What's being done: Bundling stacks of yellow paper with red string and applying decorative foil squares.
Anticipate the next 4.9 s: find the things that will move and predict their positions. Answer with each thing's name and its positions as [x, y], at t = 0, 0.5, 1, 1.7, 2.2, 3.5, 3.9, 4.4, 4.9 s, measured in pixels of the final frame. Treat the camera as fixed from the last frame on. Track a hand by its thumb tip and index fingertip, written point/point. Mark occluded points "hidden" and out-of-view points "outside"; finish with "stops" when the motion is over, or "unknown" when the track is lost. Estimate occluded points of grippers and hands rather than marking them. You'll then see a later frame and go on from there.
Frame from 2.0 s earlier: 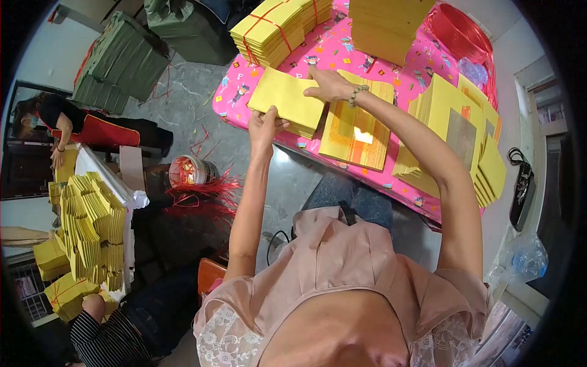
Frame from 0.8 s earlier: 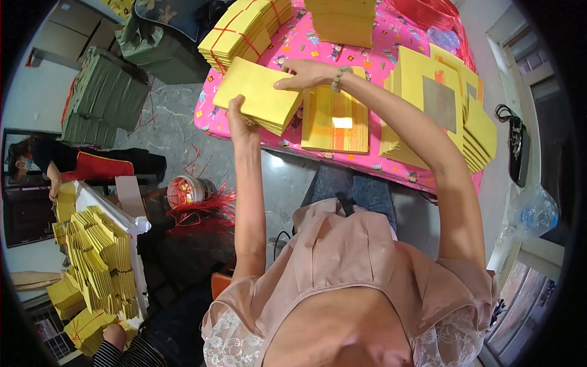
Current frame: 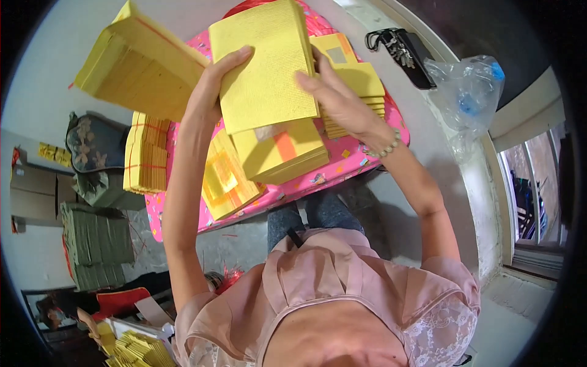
stack of folded yellow paper: [264, 66] [323, 53] [342, 90] [343, 97] [340, 99] [348, 99] [352, 98] stops
stack of folded yellow paper: [360, 94] [345, 103] [343, 131] [343, 131] [343, 131] hidden hidden hidden hidden
red plastic string: hidden hidden hidden hidden hidden [385, 92] [379, 51] [349, 67] [347, 78]
left hand: [251, 47]/[254, 53] [321, 30]/[323, 41] [352, 69]/[348, 81] [354, 79]/[347, 88] [350, 78]/[343, 85] [355, 84]/[349, 65] [356, 85]/[352, 63] [350, 74]/[351, 64] [345, 66]/[341, 67]
right hand: [295, 74]/[299, 45] [343, 115]/[347, 97] [345, 133]/[349, 119] [351, 136]/[356, 123] [351, 138]/[382, 132] [390, 97]/[391, 97] [388, 61]/[392, 65] [353, 84]/[356, 84] [351, 91]/[354, 88]

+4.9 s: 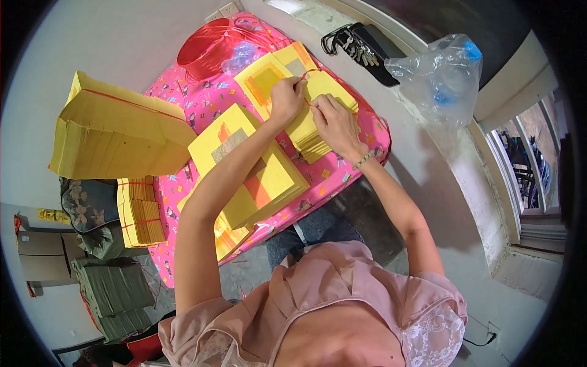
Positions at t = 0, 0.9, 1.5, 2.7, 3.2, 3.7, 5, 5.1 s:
stack of folded yellow paper: [321, 110] [321, 113] [313, 114] [311, 118] [308, 117] [333, 101] [328, 112] [328, 112]
red plastic string: [308, 94] [317, 112] [319, 124] [317, 138] [318, 137] [345, 128] [340, 112] [338, 112]
left hand: [304, 80]/[300, 82] [301, 81]/[299, 80] [295, 76]/[291, 82] [302, 99]/[301, 99] [283, 107]/[287, 107] [294, 68]/[301, 71] [281, 100]/[289, 96] [277, 88]/[282, 83]
right hand: [314, 109]/[317, 105] [338, 129]/[335, 132] [337, 156]/[334, 160] [334, 152]/[330, 155] [338, 150]/[333, 153] [347, 103]/[343, 105] [350, 93]/[348, 92] [348, 95]/[347, 94]

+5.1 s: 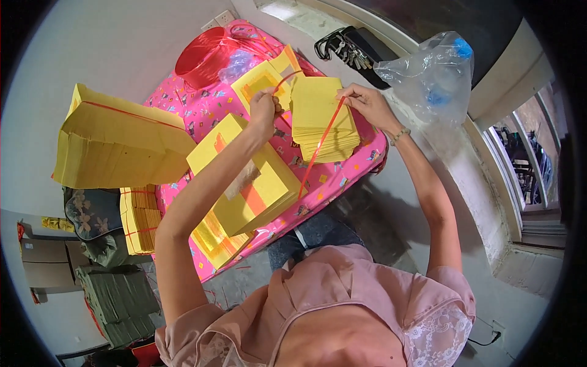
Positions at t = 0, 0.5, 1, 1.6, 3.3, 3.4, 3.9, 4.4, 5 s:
red plastic string: [334, 117] [336, 103] [320, 87] [326, 95] [325, 109] [329, 109] [325, 113] [328, 116] [321, 114]
left hand: [273, 96]/[278, 90] [324, 89]/[326, 96] [337, 93]/[338, 98] [336, 98]/[338, 100] [309, 89]/[305, 93] [309, 82]/[305, 87] [315, 81]/[311, 85] [289, 85]/[295, 91] [294, 97]/[296, 103]
right hand: [343, 100]/[342, 99] [340, 94]/[339, 96] [328, 92]/[334, 88] [341, 130]/[356, 135] [336, 172]/[329, 179] [335, 173]/[329, 179] [333, 163]/[328, 164] [363, 144]/[365, 137] [364, 136]/[364, 128]

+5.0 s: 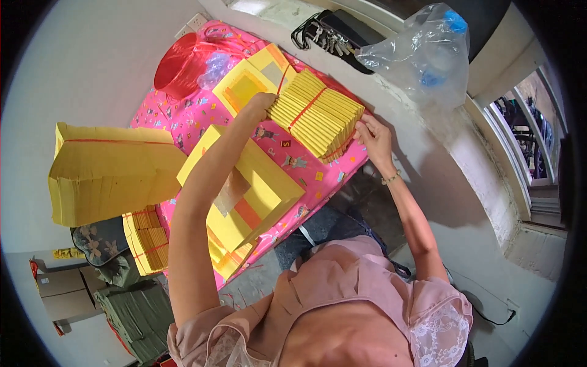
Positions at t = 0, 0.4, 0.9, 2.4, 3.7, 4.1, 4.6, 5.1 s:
stack of folded yellow paper: [316, 114] [312, 112] [310, 104] [324, 118] [320, 122] [319, 118] [319, 115] [324, 114]
red plastic string: [308, 107] [304, 101] [322, 118] [344, 108] [340, 109] [334, 108] [339, 115] [336, 116]
left hand: [278, 93]/[282, 99] [279, 88]/[285, 94] [268, 63]/[276, 66] [334, 100]/[337, 104] [338, 98]/[338, 102] [333, 107]/[339, 99] [333, 116]/[334, 107] [320, 104]/[319, 101]
right hand: [356, 124]/[356, 116] [358, 126]/[353, 110] [361, 138]/[340, 132] [327, 91]/[332, 80] [342, 122]/[346, 118] [349, 99]/[343, 92] [350, 124]/[359, 120] [361, 133]/[367, 133]

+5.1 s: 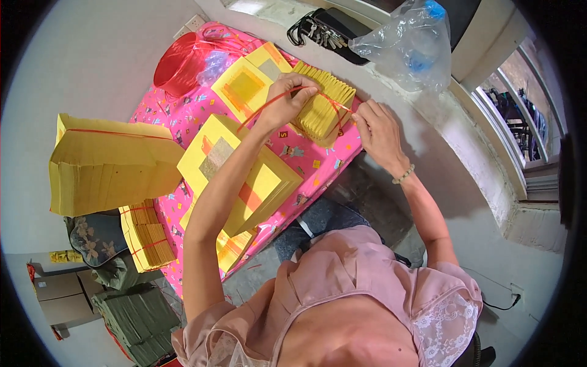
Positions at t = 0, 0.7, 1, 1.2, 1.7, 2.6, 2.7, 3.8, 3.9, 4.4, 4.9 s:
red plastic string: [332, 103] [344, 104] [345, 104] [339, 105] [343, 102] [337, 103] [335, 104] [333, 100] [331, 101] [334, 99] [328, 102]
left hand: [316, 93]/[315, 90] [340, 86]/[347, 89] [338, 84]/[344, 88] [328, 76]/[338, 80] [343, 92]/[347, 93] [338, 99]/[334, 101] [335, 100]/[335, 101] [329, 98]/[337, 92] [328, 97]/[337, 91] [324, 97]/[324, 92] [288, 77]/[286, 66]
right hand: [355, 118]/[362, 118] [348, 119]/[352, 122] [356, 118]/[358, 122] [351, 115]/[353, 120] [348, 111]/[352, 106] [343, 117]/[349, 115] [342, 119]/[346, 115] [340, 99]/[341, 90] [340, 97]/[341, 90] [349, 105]/[355, 103] [354, 100]/[360, 97]

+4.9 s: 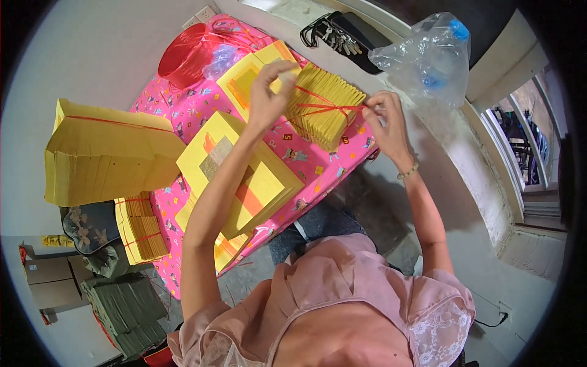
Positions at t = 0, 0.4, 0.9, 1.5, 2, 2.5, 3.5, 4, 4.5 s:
red plastic string: [338, 108] [335, 108] [337, 108] [343, 116] [344, 115] [343, 116] [345, 112] [343, 110] [331, 136]
left hand: [300, 79]/[299, 68] [309, 67]/[310, 72] [310, 70]/[314, 80] [326, 87]/[301, 81] [319, 138]/[304, 79] [316, 137]/[306, 82] [318, 119]/[309, 90] [298, 85]/[300, 94] [264, 89]/[306, 98]
right hand: [365, 109]/[370, 107] [340, 91]/[340, 84] [348, 86]/[344, 81] [328, 84]/[329, 77] [329, 82]/[331, 79] [325, 86]/[328, 81] [345, 88]/[341, 88] [365, 97]/[351, 98] [347, 120]/[348, 80]

